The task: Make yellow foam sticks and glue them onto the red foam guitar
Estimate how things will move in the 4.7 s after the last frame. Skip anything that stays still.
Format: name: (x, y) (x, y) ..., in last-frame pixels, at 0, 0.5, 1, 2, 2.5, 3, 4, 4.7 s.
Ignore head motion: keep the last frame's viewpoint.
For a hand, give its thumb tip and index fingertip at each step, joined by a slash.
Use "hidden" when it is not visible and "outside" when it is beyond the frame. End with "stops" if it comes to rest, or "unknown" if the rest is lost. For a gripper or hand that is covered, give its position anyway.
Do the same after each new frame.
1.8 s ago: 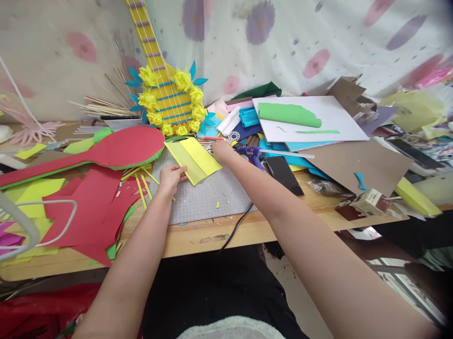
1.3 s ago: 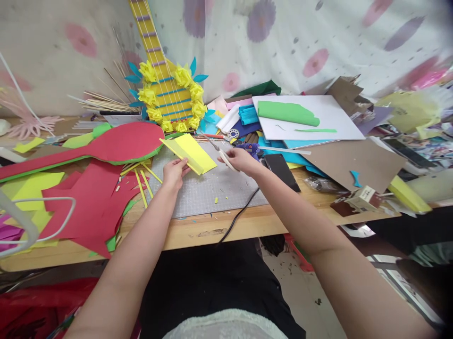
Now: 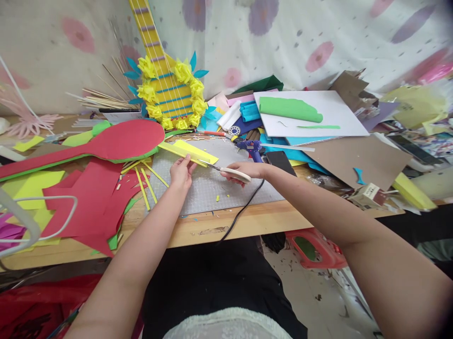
white-handled scissors: (226, 170) (227, 171) (225, 171) (223, 167) (222, 167) (223, 168) (216, 160) (216, 159)
yellow foam strip with wooden stick: (181, 154) (182, 155) (182, 155) (185, 155) (185, 155) (186, 156) (189, 157) (191, 158)
right hand: (219, 177)/(230, 180) (220, 178)/(231, 179) (218, 178)/(229, 180) (216, 173)/(226, 178) (217, 174)/(228, 177) (218, 175)/(230, 177) (210, 161)/(219, 173) (211, 159)/(220, 174)

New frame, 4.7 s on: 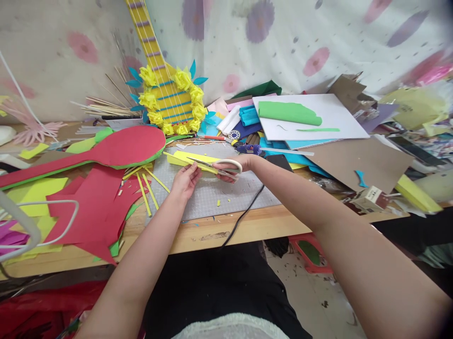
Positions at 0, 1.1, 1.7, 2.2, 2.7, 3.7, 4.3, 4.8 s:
white-handled scissors: (216, 164) (207, 163) (206, 164) (201, 162) (197, 159) (195, 158) (209, 162) (208, 163)
yellow foam strip with wooden stick: (191, 163) (195, 164) (195, 164) (195, 166) (195, 166) (197, 166) (170, 157) (176, 158)
left hand: (197, 163)/(194, 164) (200, 167)/(199, 166) (201, 167)/(200, 165) (200, 167)/(199, 165) (200, 168)/(199, 166) (202, 167)/(200, 166) (183, 158)/(177, 161) (187, 159)/(182, 161)
right hand: (211, 164)/(221, 179) (204, 163)/(214, 177) (203, 164)/(213, 177) (197, 163)/(205, 173) (191, 162)/(196, 173) (190, 159)/(205, 166) (213, 164)/(217, 160) (243, 162)/(244, 166)

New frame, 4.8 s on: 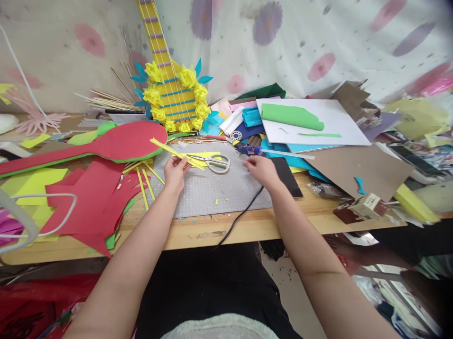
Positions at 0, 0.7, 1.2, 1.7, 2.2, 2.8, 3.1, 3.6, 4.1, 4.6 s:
blue hot glue gun: (251, 152) (245, 148) (221, 168) (221, 168) (222, 168) (223, 166) (226, 165) (227, 166) (228, 165) (231, 162)
yellow foam strip with wooden stick: (177, 154) (182, 154) (179, 153) (179, 153) (183, 154) (189, 156) (193, 159) (197, 161) (200, 163) (203, 166)
left hand: (188, 156)/(182, 158) (191, 159)/(185, 159) (187, 158)/(181, 159) (188, 158)/(182, 159) (191, 159)/(184, 160) (197, 162)/(190, 162) (199, 164)/(193, 164) (201, 166)/(196, 165) (205, 169)/(200, 167) (207, 172)/(201, 171)
right hand: (243, 162)/(244, 166) (238, 154)/(235, 159) (219, 175)/(218, 172) (219, 175)/(217, 170) (219, 174)/(217, 171) (219, 173)/(218, 170) (221, 172)/(221, 171) (223, 173)/(226, 175) (224, 172)/(225, 170) (227, 168)/(229, 169)

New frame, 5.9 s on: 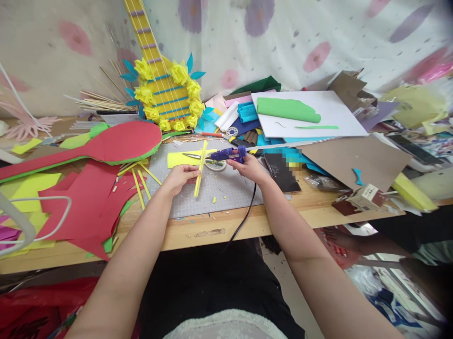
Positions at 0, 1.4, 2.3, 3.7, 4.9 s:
blue hot glue gun: (231, 154) (240, 145) (243, 150) stops
yellow foam strip with wooden stick: (201, 169) (202, 171) (179, 154) (176, 155) (173, 156)
left hand: (205, 173)/(200, 171) (205, 176)/(201, 174) (185, 154)/(183, 156) stops
right hand: (227, 161)/(230, 164) (234, 149)/(237, 156) (211, 168)/(214, 162) (201, 159)/(202, 162) (295, 179)/(293, 166)

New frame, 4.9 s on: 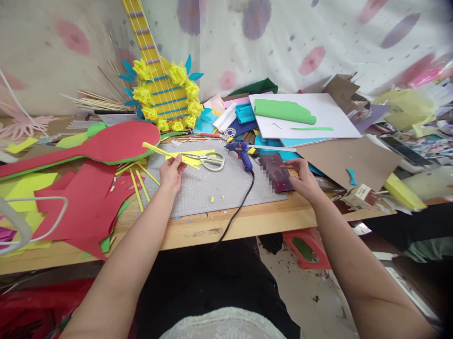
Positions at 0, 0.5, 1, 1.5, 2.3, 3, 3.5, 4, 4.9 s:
yellow foam strip with wooden stick: (171, 156) (172, 156) (174, 157) (181, 154) (186, 151) (181, 155) (182, 158) (182, 159) (185, 156)
left hand: (182, 153)/(178, 157) (183, 153)/(179, 157) (188, 157)/(183, 161) (194, 160)/(189, 161) (173, 154)/(175, 163) (195, 160)/(191, 165) (183, 156)/(182, 157) (183, 156)/(183, 157) (179, 151)/(182, 159)
right hand: (291, 179)/(289, 167) (290, 181)/(290, 171) (191, 172)/(194, 165) (197, 168)/(198, 172) (198, 166)/(198, 170) (195, 166)/(198, 174) (197, 167)/(200, 174) (195, 168)/(199, 178) (195, 164)/(199, 173)

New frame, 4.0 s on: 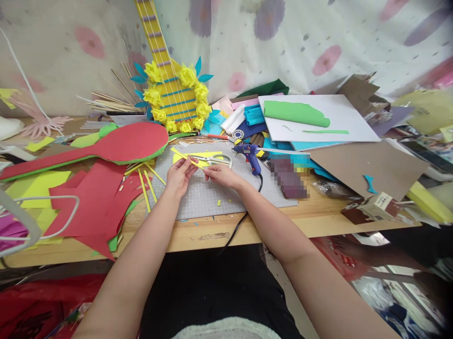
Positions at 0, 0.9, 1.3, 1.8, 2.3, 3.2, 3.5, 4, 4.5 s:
left hand: (191, 158)/(190, 159) (187, 152)/(190, 161) (202, 164)/(198, 169) (199, 162)/(197, 164) (197, 158)/(199, 164) (187, 154)/(193, 162) (186, 155)/(190, 162) (192, 157)/(191, 161) (185, 151)/(194, 158)

